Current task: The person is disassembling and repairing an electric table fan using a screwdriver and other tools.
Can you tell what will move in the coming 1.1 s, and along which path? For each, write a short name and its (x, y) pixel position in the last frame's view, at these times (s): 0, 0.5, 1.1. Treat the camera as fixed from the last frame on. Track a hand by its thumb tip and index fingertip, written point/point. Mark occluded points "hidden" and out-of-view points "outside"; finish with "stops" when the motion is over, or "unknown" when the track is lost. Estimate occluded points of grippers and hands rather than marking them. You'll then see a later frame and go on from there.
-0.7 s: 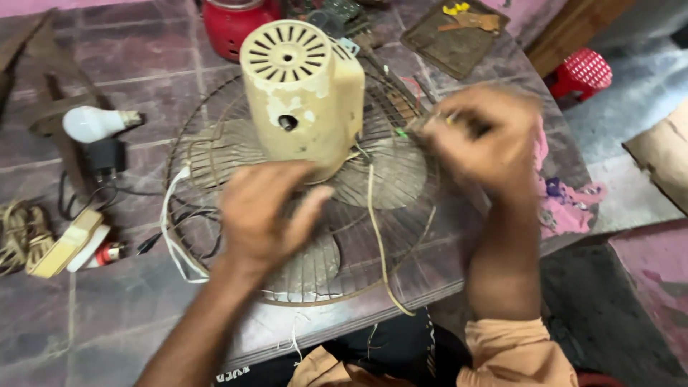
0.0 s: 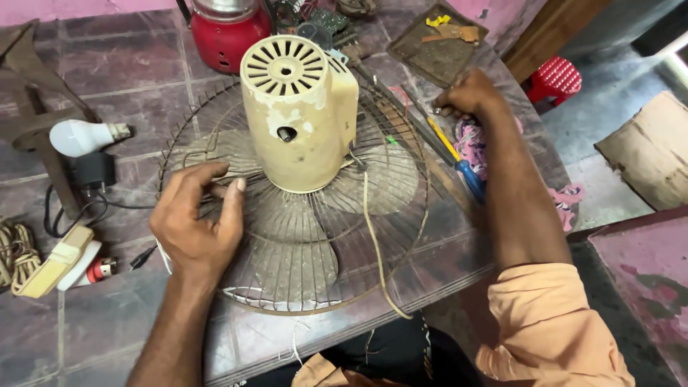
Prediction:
small metal screw: (437, 110) (448, 63) (421, 58)
left hand: (237, 180)/(222, 166) (240, 183)/(223, 168) (250, 185)/(232, 165)
right hand: (436, 102)/(443, 103) (460, 53)/(464, 60) (423, 90)/(418, 85)

